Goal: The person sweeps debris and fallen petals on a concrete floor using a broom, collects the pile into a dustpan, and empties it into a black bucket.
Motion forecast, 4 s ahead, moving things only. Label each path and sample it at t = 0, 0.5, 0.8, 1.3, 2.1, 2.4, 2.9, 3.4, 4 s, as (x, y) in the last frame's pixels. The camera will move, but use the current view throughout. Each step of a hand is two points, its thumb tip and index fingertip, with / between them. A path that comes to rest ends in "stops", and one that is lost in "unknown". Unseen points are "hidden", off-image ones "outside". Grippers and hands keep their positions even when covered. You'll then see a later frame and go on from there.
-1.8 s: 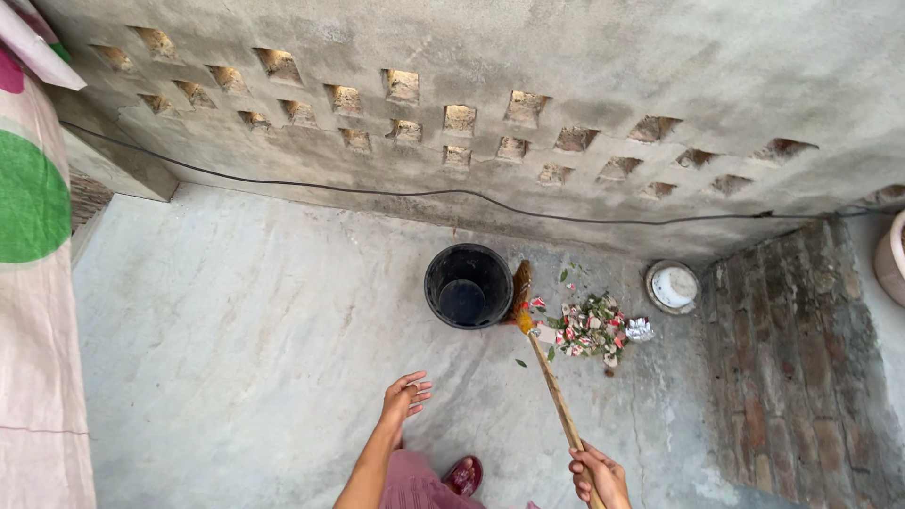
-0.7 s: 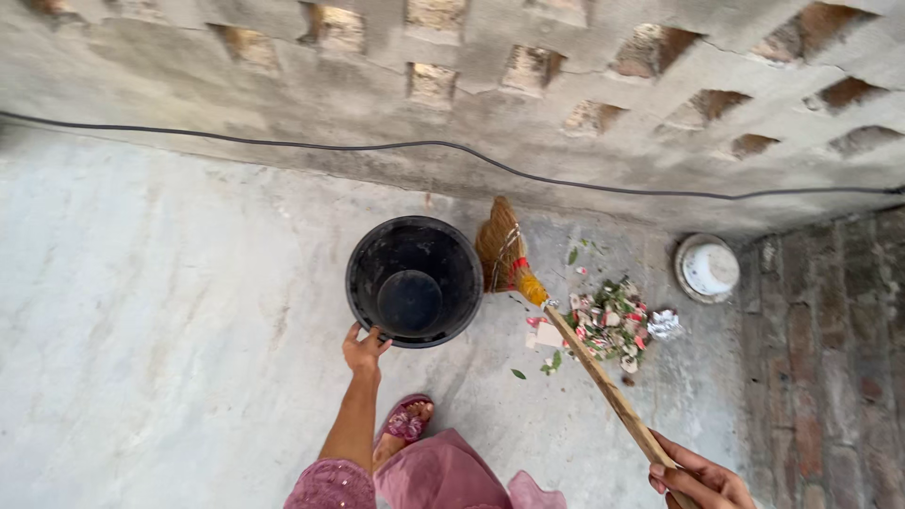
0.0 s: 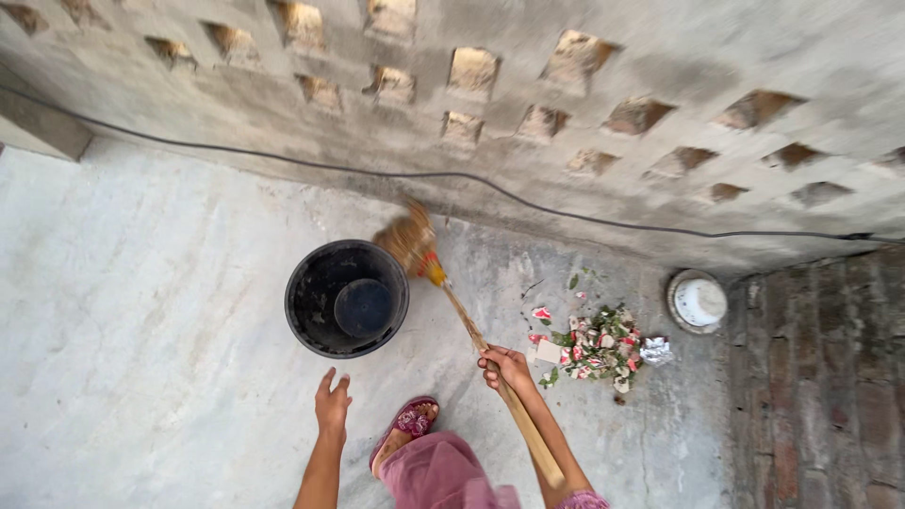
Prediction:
straw broom with wooden handle: (467, 322) (605, 323) (560, 310) (403, 254) (593, 294) (551, 285) (637, 272) (748, 288) (752, 305)
left hand: (348, 372)/(332, 364) (357, 344)/(352, 316) (423, 256)/(412, 226) (362, 285)/(361, 258) (479, 203)/(486, 184) (517, 192)/(524, 176) (560, 193)/(568, 176) (608, 200)/(613, 185) (617, 215)/(623, 199)
right hand: (486, 350)/(481, 347) (611, 379)/(606, 383) (578, 389)/(584, 386) (450, 314)/(446, 306) (640, 366)/(612, 355) (598, 374)/(574, 368) (707, 321)/(680, 314) (779, 337)/(764, 328) (800, 357)/(783, 342)

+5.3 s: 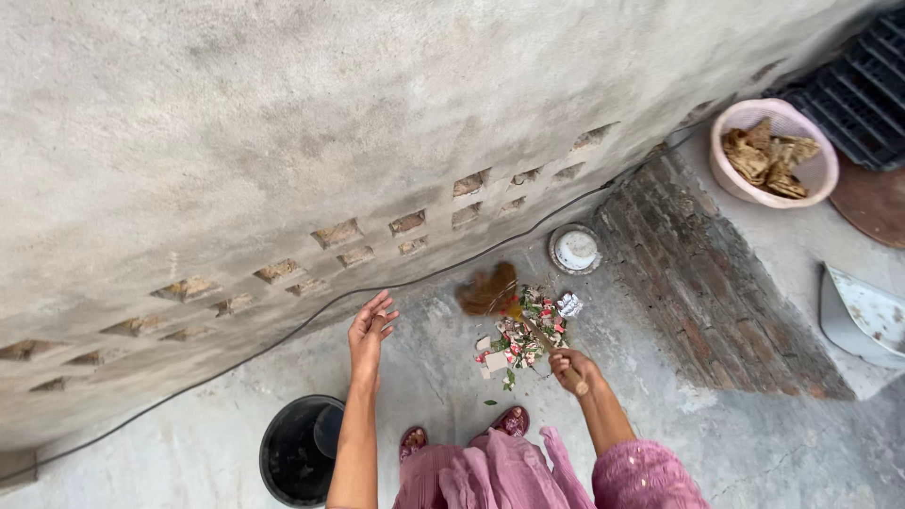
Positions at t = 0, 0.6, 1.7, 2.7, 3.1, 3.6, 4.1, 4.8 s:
straw broom with wooden handle: (526, 324) (494, 346) (541, 365) (504, 416) (554, 426) (529, 508) (579, 472) outside
pile of petals, leaves and scraps: (526, 332) (520, 335) (537, 342) (551, 358) (576, 381) (584, 413) (565, 363) (536, 328)
left hand: (381, 312)/(384, 294) (375, 300)/(384, 282) (441, 334)/(453, 321) (419, 383)/(430, 365) (440, 410)/(448, 389) (457, 452)/(466, 429) (425, 480)/(434, 455) (432, 476)/(442, 453)
right hand: (548, 343)/(550, 346) (504, 379)/(502, 384) (538, 411)/(537, 416) (515, 463)/(511, 466) (585, 498)/(579, 487) outside outside outside

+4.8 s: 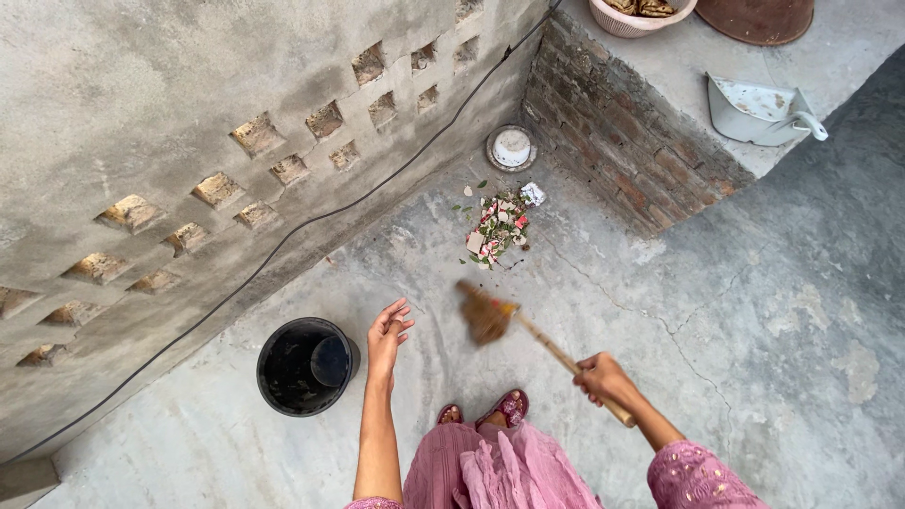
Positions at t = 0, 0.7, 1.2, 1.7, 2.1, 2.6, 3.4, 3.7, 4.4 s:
straw broom with wooden handle: (536, 334) (615, 302) (617, 248) (634, 202) (653, 194) (678, 191) (678, 207) (661, 205) (628, 209)
light grey plastic dustpan: (756, 112) (756, 112) (756, 112) (756, 112) (756, 112) (756, 112) (735, 86) (747, 77) (629, 76)
left hand: (398, 318)/(403, 301) (457, 262)/(463, 246) (479, 204)/(486, 191) (609, 179)/(617, 176) (709, 146)/(722, 148) (746, 125)/(722, 135) (743, 136)/(726, 142) (730, 123)/(717, 131) (597, 130)/(595, 147)
right hand: (575, 385)/(572, 377) (663, 375)/(661, 352) (650, 287)/(643, 287) (657, 228)/(652, 233) (669, 195)/(664, 200) (690, 189)/(688, 196) (688, 210)/(684, 216) (681, 218)/(673, 224) (631, 226)/(628, 231)

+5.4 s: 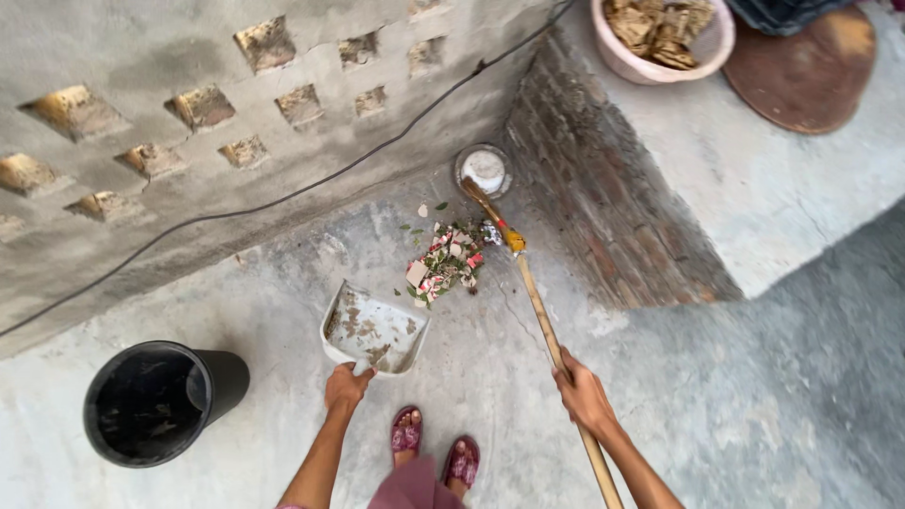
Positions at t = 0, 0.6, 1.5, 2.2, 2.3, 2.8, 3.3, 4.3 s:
straw broom with wooden handle: (540, 314) (481, 314) (529, 300) (501, 340) (494, 346) (534, 325) (521, 337) (483, 203)
light grey plastic dustpan: (375, 329) (379, 329) (391, 320) (414, 306) (413, 306) (417, 300) (411, 294) (288, 327)
pile of petals, leaves and scraps: (445, 262) (440, 275) (449, 274) (435, 300) (428, 300) (435, 295) (422, 300) (314, 310)
left hand: (376, 368)/(358, 366) (375, 368)/(362, 361) (369, 353)/(365, 343) (392, 336)/(385, 329) (394, 334)/(387, 329) (396, 332)/(392, 322) (398, 335)/(390, 328) (304, 384)/(289, 381)
right hand: (557, 372)/(564, 348) (546, 401)/(538, 366) (567, 377)/(572, 361) (567, 425)/(567, 405) (563, 438)/(561, 419) (597, 414)/(595, 395) (621, 431)/(617, 413) (668, 253)/(663, 221)

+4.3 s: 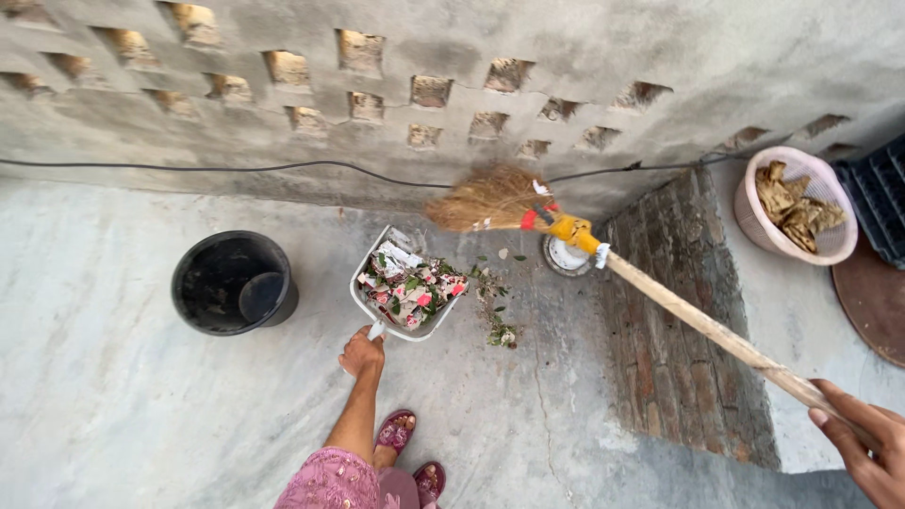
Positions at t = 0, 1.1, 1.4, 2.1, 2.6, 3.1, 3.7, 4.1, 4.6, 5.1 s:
straw broom with wooden handle: (643, 283) (470, 241) (445, 231) (420, 267) (403, 302) (411, 307) (434, 305) (481, 326) (574, 397) (600, 389)
light grey plastic dustpan: (409, 284) (278, 307) (276, 302) (287, 295) (291, 292) (286, 292) (277, 281) (331, 284) (461, 316) (462, 311)
pile of petals, leaves and scraps: (412, 284) (282, 309) (282, 304) (284, 286) (260, 299) stops
left hand: (382, 337)/(371, 327) (267, 360)/(254, 360) (258, 349)/(247, 351) (251, 334)/(257, 340) (256, 338)/(267, 344) (263, 344)/(276, 349) (271, 331)/(267, 335) (312, 332)/(302, 329) (432, 352)/(422, 344) (436, 349)/(430, 338)
right hand: (807, 412)/(810, 384) (533, 260)/(541, 249) (513, 257)/(512, 240) (476, 289)/(482, 286) (427, 315)/(433, 313) (432, 320)/(433, 313) (484, 347)/(486, 331) (531, 371)/(536, 355) (600, 475)/(604, 464) (588, 419)/(585, 420)

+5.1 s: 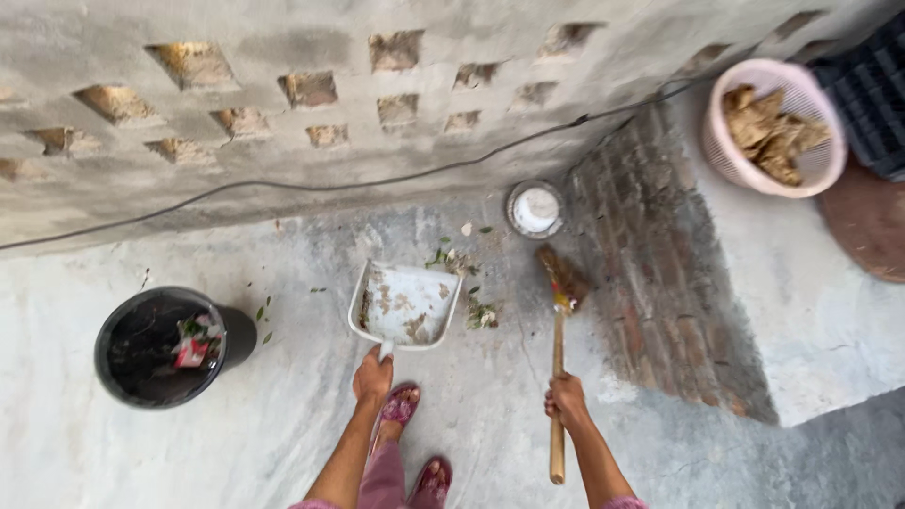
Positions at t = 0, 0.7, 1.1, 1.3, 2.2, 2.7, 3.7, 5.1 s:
straw broom with wooden handle: (559, 342) (488, 286) (471, 321) (400, 300) (372, 334) (319, 361) (357, 380) (512, 345)
light grey plastic dustpan: (404, 304) (331, 320) (312, 332) (291, 331) (190, 359) (142, 372) (197, 362) (325, 320)
left hand: (388, 353)/(380, 342) (328, 369)/(321, 363) (314, 383)/(305, 377) (289, 394)/(280, 386) (199, 436)/(192, 428) (165, 455)/(159, 444) (198, 434)/(190, 422) (307, 376)/(300, 367)
right hand: (553, 375)/(551, 375) (512, 318)/(506, 312) (531, 377)/(523, 363) (479, 362)/(468, 336) (420, 356)/(414, 344) (374, 370)/(356, 355) (396, 381)/(394, 378) (555, 375)/(536, 357)

